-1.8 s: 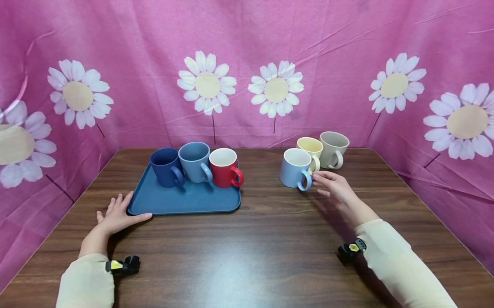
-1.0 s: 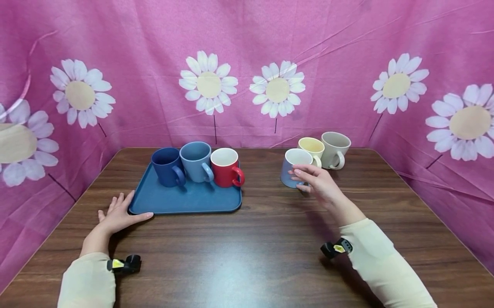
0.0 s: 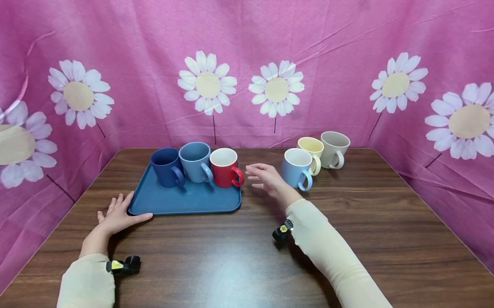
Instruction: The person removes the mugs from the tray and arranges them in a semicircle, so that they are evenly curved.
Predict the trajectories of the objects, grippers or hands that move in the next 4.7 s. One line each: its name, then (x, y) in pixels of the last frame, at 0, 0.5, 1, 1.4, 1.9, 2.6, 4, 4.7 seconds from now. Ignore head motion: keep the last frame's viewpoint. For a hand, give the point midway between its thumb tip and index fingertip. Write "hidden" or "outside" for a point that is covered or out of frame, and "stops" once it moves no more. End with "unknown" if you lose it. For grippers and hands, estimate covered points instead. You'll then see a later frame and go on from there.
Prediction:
red mug with white interior: (224, 168) (223, 167) (224, 167) (223, 168) (226, 166) (245, 175) (285, 187) (289, 186)
right hand: (251, 169) (238, 172) (236, 173) (236, 174) (242, 175) (265, 185) (307, 198) (311, 196)

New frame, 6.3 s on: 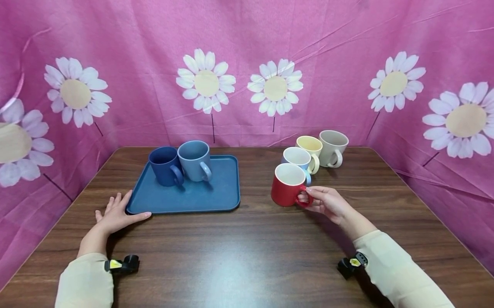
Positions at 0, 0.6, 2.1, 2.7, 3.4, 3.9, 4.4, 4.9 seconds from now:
slate blue mug: (194, 161) (194, 161) (194, 161) (194, 161) (195, 160) (197, 164) (205, 166) (207, 170)
right hand: (311, 192) (323, 187) (258, 148) (222, 160) (205, 167) (208, 175) (213, 181) (218, 181)

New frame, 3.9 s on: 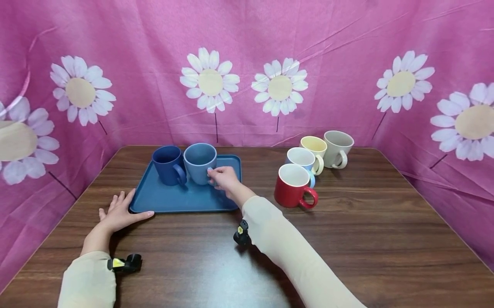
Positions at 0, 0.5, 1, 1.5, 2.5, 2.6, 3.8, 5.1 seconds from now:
slate blue mug: (200, 163) (208, 166) (210, 170) (213, 174) (249, 214) (257, 219) (348, 248) (393, 175)
right hand: (211, 174) (216, 181) (221, 181) (229, 188) (272, 236) (283, 242) (387, 286) (417, 187)

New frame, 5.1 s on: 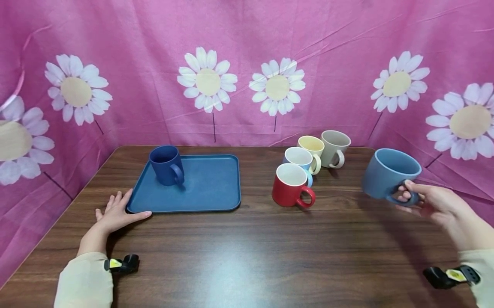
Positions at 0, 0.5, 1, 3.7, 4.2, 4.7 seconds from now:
slate blue mug: (390, 175) (380, 164) (373, 156) (363, 155) stops

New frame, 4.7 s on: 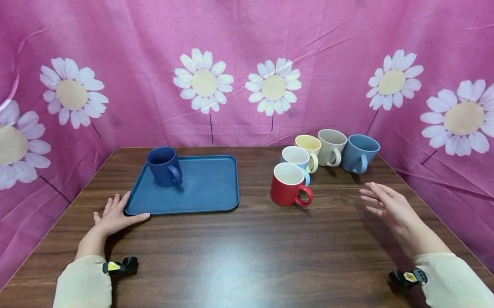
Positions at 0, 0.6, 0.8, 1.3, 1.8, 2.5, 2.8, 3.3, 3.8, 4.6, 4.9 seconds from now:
navy blue mug: (164, 167) (164, 167) (164, 167) (164, 167) (164, 167) (164, 167) (164, 167) (164, 167) (163, 166) (167, 169) (172, 175)
right hand: (377, 187) (354, 205) (346, 209) (312, 215) (271, 207) (216, 188) (206, 180) (195, 173) (180, 176) (179, 177) (184, 182)

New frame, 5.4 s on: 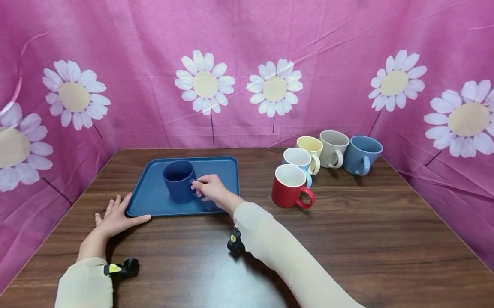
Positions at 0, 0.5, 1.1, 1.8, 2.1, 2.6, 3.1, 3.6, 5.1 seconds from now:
navy blue mug: (180, 181) (185, 182) (205, 199) (238, 226) (260, 232) (296, 235) (332, 229) (371, 214) hidden
right hand: (194, 187) (202, 189) (227, 208) (266, 239) (290, 247) (330, 253) (368, 253) (405, 238) unknown

